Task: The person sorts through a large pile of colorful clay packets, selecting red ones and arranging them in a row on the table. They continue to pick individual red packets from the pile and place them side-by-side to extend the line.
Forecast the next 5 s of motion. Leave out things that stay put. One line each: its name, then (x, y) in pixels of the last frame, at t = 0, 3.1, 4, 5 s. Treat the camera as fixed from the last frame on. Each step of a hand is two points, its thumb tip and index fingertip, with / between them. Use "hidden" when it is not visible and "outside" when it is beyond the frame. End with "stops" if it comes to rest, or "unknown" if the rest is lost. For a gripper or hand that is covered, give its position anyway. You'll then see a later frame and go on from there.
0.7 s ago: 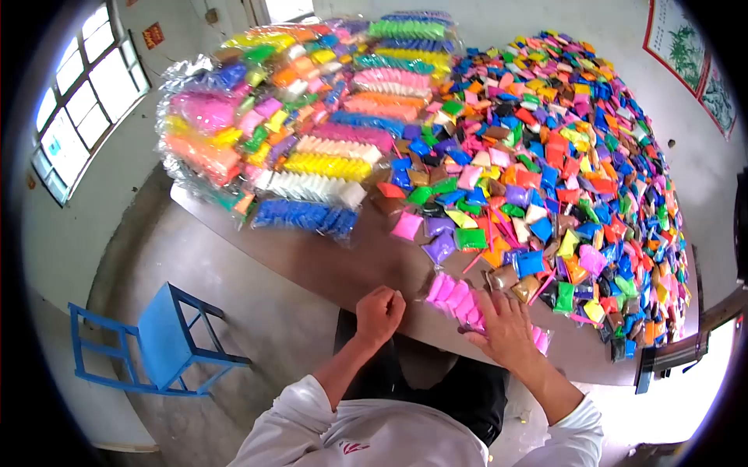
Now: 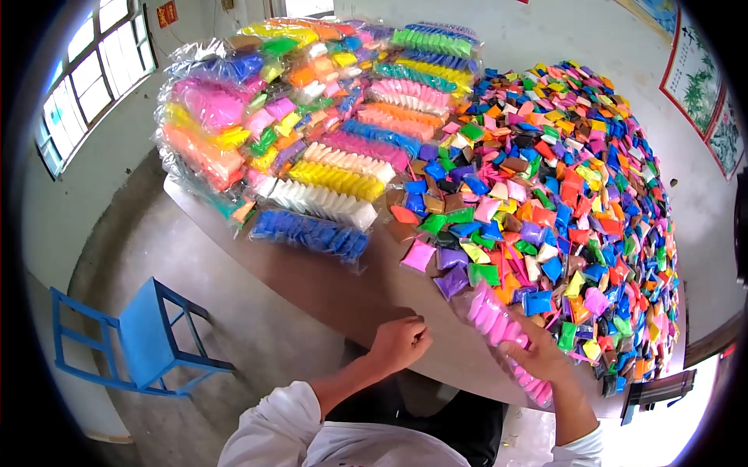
long clear bag of pink clay packets: (508, 342) (421, 69) stops
left hand: (427, 332)/(417, 338) (449, 332)/(448, 324) (461, 323)/(454, 321) (452, 320)/(449, 319)
right hand: (499, 351)/(509, 309) (494, 83)/(494, 82) (481, 227)/(486, 210) (481, 225)/(488, 215)

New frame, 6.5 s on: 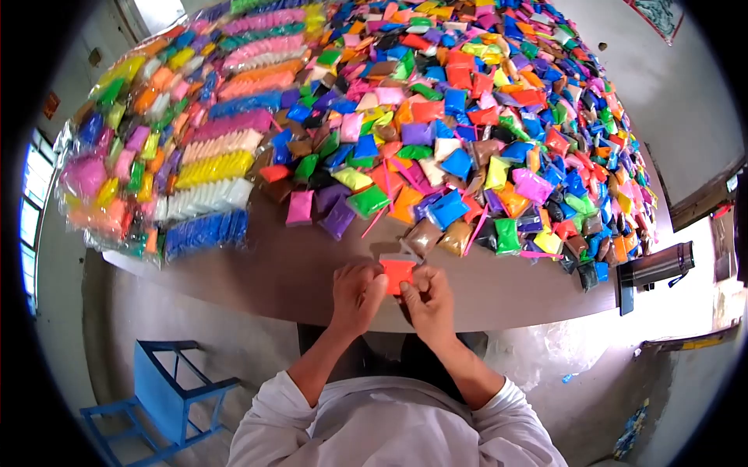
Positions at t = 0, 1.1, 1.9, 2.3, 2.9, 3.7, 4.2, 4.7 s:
red clay packet: (397, 276) (404, 277) (322, 262) (320, 263) (312, 263) stops
red clay packet: (275, 173) (275, 173) (275, 173) (275, 173) (275, 173) (261, 173) (381, 265) (393, 283)
left hand: (382, 280)/(381, 279) (395, 298)/(392, 292) (395, 310)/(389, 308) (392, 310)/(388, 305) (394, 308)/(391, 304) (388, 302)/(383, 296) (367, 284)/(377, 287) (391, 298)/(394, 284)
right hand: (402, 287)/(406, 273) (399, 283)/(395, 275) (323, 259)/(325, 245) (323, 258)/(322, 245) (312, 272)/(315, 247) (261, 169)/(264, 169) (386, 278)/(395, 240) (396, 286)/(391, 280)

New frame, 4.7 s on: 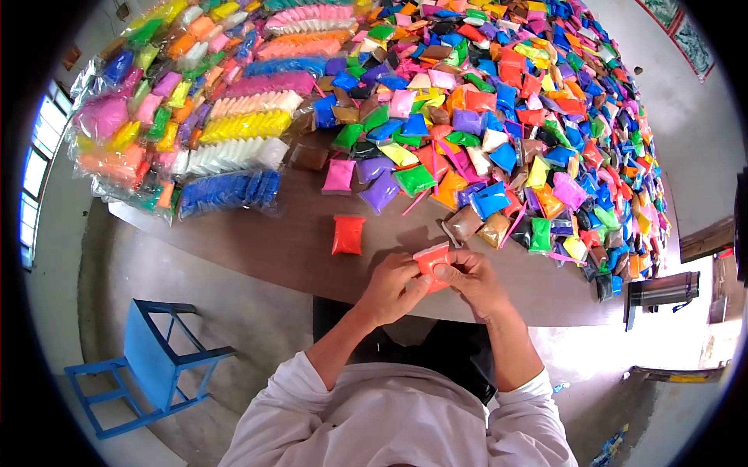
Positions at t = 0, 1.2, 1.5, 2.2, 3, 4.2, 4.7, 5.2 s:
red clay packet: (434, 266) (373, 236) stops
red clay packet: (432, 162) (432, 162) (432, 162) (432, 162) (422, 193) (443, 272) (444, 268) (438, 247)
left hand: (431, 281)/(434, 267) (430, 300)/(432, 292) (429, 298)/(425, 297) (429, 296)/(421, 299) (429, 289)/(423, 291) (434, 290)/(433, 284) (437, 285)/(432, 282) (427, 281)/(421, 285)
right hand: (437, 269)/(430, 263) (385, 234)/(396, 225) (400, 216)/(405, 212) (391, 139)/(397, 117) (417, 198)/(425, 181) (431, 282)/(428, 281) (443, 284)/(435, 283) (434, 255)/(429, 251)

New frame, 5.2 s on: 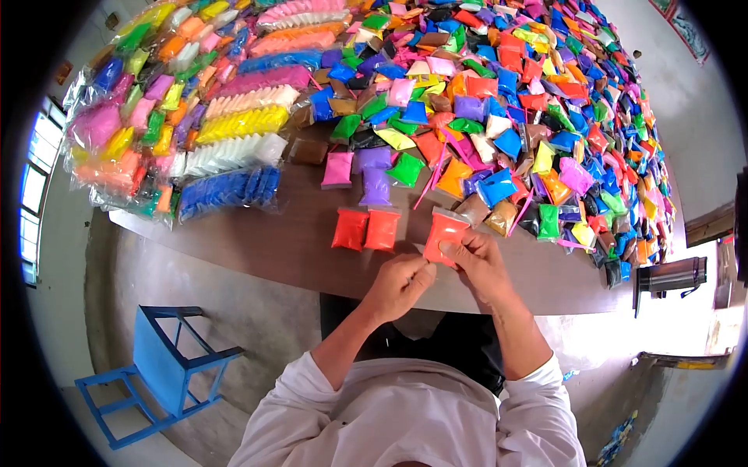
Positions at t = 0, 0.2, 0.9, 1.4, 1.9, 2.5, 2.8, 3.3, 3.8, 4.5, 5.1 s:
red clay packet: (349, 229) (349, 229) (349, 229) (349, 229) (338, 227) stops
red clay packet: (445, 238) (431, 236) (411, 235) (407, 234) (414, 226) (397, 236) stops
red clay packet: (429, 147) (429, 147) (429, 147) (429, 147) (429, 147) (429, 147) (429, 147) (426, 143) (446, 150) (453, 265) (453, 270)
left hand: (436, 273)/(429, 277) (442, 288)/(426, 292) (435, 292)/(428, 293) (437, 291)/(437, 286) (444, 296)/(438, 283) (435, 290)/(437, 284) (440, 291)/(431, 293) (438, 288)/(429, 292) (433, 280)/(423, 285) (439, 285)/(435, 278) (448, 288)/(446, 280)
right hand: (442, 246)/(436, 242) (428, 242)/(436, 232) (412, 238)/(429, 235) (393, 240)/(399, 215) (339, 236)/(341, 219) (384, 235)/(381, 211) (406, 247)/(406, 215) (423, 147)/(433, 139) (456, 153)/(456, 158) (455, 261)/(444, 257) (458, 262)/(439, 265)

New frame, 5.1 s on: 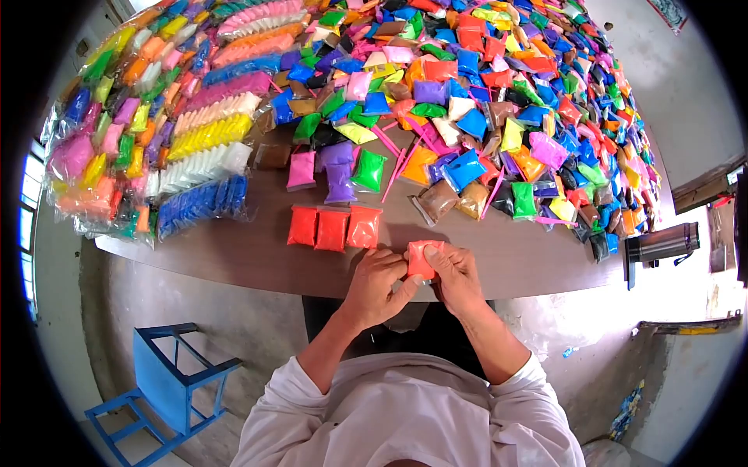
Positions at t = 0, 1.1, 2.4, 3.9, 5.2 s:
red clay packet: (424, 259) (418, 253) (407, 234) (398, 232) (398, 232)
red clay packet: (490, 170) (490, 170) (490, 170) (490, 165) (466, 184)
left hand: (420, 278)/(418, 270) (415, 271)/(410, 273) (412, 282)/(400, 287) (412, 281)/(398, 288) (411, 282)/(402, 282)
right hand: (428, 251)/(410, 255) (423, 256)/(415, 242) (405, 235)/(414, 224) (495, 176)/(499, 164) (470, 184)/(458, 184)

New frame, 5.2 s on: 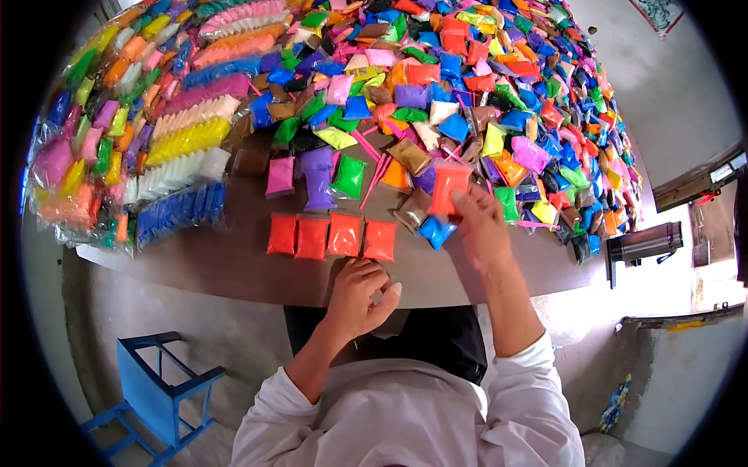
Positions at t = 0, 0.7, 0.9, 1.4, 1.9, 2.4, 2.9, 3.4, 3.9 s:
red clay packet: (449, 190) (442, 258) (437, 209) (417, 275) (422, 247) (415, 241) (421, 238) stops
red clay packet: (560, 200) (560, 200) (560, 200) (560, 200) (560, 200) (560, 200) (561, 199) (569, 202) (408, 263)
blue clay packet: (436, 230) (436, 230) (444, 190) (441, 197) stops
right hand: (453, 190)/(440, 191) (434, 268)/(434, 252) (435, 220)/(443, 202) (415, 281)/(412, 275) (415, 253)/(422, 242) (415, 245)/(430, 215) (564, 207)/(567, 206) (579, 204)/(575, 206) (423, 290)/(419, 268)

